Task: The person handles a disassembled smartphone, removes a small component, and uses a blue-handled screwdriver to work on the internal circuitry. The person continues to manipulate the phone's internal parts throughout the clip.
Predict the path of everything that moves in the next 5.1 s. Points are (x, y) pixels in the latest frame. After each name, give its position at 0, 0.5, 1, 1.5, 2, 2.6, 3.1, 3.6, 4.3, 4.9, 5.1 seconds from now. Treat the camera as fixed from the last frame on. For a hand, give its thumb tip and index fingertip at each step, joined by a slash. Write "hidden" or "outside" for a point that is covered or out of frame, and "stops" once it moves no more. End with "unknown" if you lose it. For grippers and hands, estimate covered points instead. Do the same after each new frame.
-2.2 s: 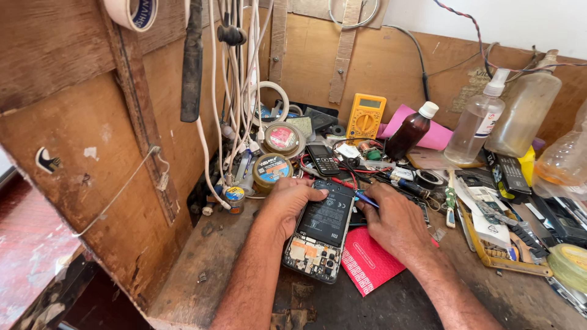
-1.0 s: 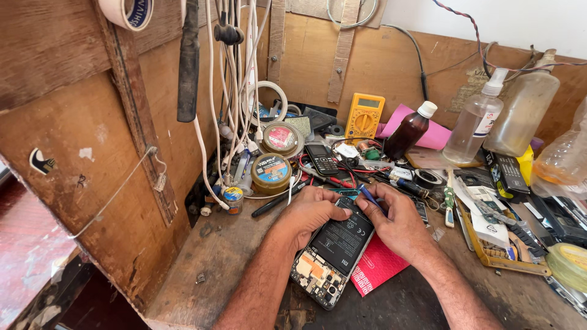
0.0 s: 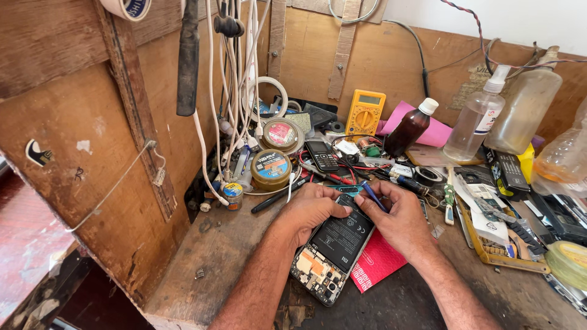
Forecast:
blue-handled screwdriver: (375, 197) (383, 191) (406, 180) (392, 187) (391, 188) (388, 189) (377, 176) (376, 174) (378, 174) (384, 175) (418, 168)
right hand: (358, 200)/(360, 200) (370, 190)/(370, 193) (399, 181)/(404, 165) (392, 184)/(411, 163) (390, 186)/(407, 166) (375, 182)/(391, 174) (369, 179)/(375, 167) (363, 175)/(373, 166) (364, 177)/(382, 168) (371, 177)/(387, 166) (415, 158)/(431, 144)

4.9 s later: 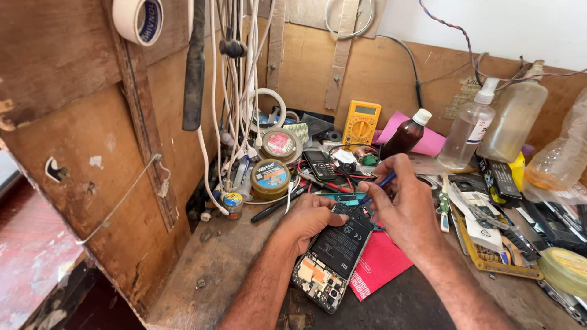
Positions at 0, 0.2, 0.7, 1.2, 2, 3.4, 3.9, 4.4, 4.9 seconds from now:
opened smartphone with exposed battery: (334, 257) (331, 254) (316, 234) (318, 239) (319, 240) (313, 232) (314, 236) (317, 237) (321, 243)
blue-handled screwdriver: (379, 186) (411, 179) (386, 205) (375, 210) (384, 208) (398, 202) (382, 206) (376, 207) (388, 200)
left hand: (345, 220)/(349, 214) (344, 215)/(344, 205) (320, 196)/(320, 190) (325, 201)/(325, 196) (326, 203)/(331, 199) (316, 195)/(318, 189) (317, 197)/(312, 189) (320, 201)/(319, 195) (328, 206)/(333, 199)
right hand: (367, 188)/(381, 178) (408, 170)/(423, 157) (368, 210)/(372, 204) (358, 219)/(365, 211) (366, 212)/(371, 208) (385, 204)/(388, 202) (368, 216)/(372, 212) (369, 214)/(372, 205) (377, 199)/(387, 203)

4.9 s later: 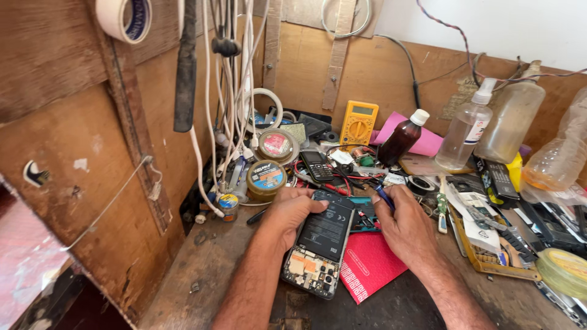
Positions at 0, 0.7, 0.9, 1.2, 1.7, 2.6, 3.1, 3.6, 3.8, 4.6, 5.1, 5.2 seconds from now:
opened smartphone with exposed battery: (319, 243) (321, 243) (321, 244) (322, 243) (325, 245) (326, 250) stops
blue-handled screwdriver: (387, 199) (374, 205) (374, 206) (376, 206) (385, 203) (373, 211) (370, 215) (375, 213) (375, 212) (372, 213) stops
left hand: (326, 205)/(331, 198) (329, 206)/(335, 201) (330, 206)/(336, 202) (331, 205)/(336, 200) (335, 207)/(341, 198) (337, 212)/(341, 203) (336, 213)/(338, 205) stops
right hand: (375, 198)/(385, 203) (363, 204)/(371, 202) (362, 204)/(369, 204) (364, 205)/(371, 209) (372, 198)/(381, 208) (357, 208)/(362, 208) (353, 212)/(356, 209) (357, 207)/(361, 209) stops

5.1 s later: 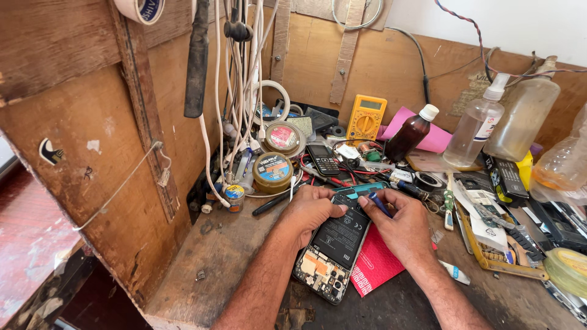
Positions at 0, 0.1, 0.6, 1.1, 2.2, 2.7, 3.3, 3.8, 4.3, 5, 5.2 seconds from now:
blue-handled screwdriver: (382, 206) (379, 205) (378, 205) (376, 206) (425, 182) (407, 191) (395, 191) (393, 192) (392, 193) (386, 183) (386, 181)
right hand: (363, 202)/(368, 206) (362, 202)/(367, 207) (362, 204)/(367, 206) (361, 207)/(368, 206) (413, 179)/(405, 175) (409, 185)/(422, 178) (395, 188)/(413, 166) (394, 189)/(410, 168) (382, 185)/(401, 182) (379, 181)/(395, 175) (374, 184)/(389, 174)

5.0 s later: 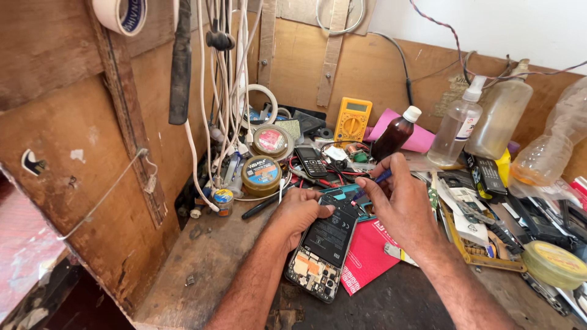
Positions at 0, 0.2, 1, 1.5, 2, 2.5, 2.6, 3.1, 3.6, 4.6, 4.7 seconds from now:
opened smartphone with exposed battery: (324, 248) (323, 249) (327, 249) (326, 249) (323, 250) (321, 240) stops
blue-handled screwdriver: (372, 184) (372, 183) (374, 182) (377, 182) (379, 187) (423, 188) (425, 190) (384, 215) (378, 216) (366, 204) (366, 206)
left hand: (333, 210)/(336, 205) (333, 211)/(337, 204) (335, 211)/(339, 203) (335, 212)/(339, 204) (335, 212)/(340, 204) (329, 202)/(334, 199) (325, 199)/(330, 196) stops
right hand: (365, 182)/(380, 176) (361, 186)/(375, 175) (361, 187)/(372, 174) (363, 184)/(382, 179) (364, 186)/(384, 183) (427, 179)/(434, 172) (419, 179)/(417, 182) (368, 217)/(375, 213) (363, 219)/(368, 211) (361, 220)/(373, 216) (361, 221)/(375, 218)

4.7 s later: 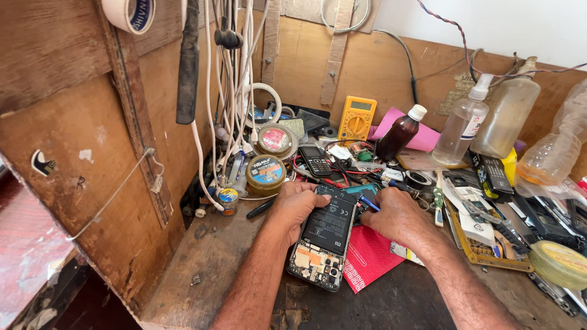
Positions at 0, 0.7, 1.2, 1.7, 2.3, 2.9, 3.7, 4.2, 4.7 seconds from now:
opened smartphone with exposed battery: (323, 237) (324, 236) (329, 237) (336, 241) stops
blue-handled screwdriver: (371, 204) (391, 225) (383, 229) (395, 204) (387, 195) (382, 196) (385, 198) (385, 197) (376, 200)
right hand: (366, 220)/(379, 217) (373, 226)/(381, 224) (361, 235)/(375, 228) (382, 207)/(381, 212) (369, 192)/(366, 195) (365, 193)/(363, 194) (365, 196)/(363, 198) (366, 195)/(364, 198) (353, 199)/(357, 204)

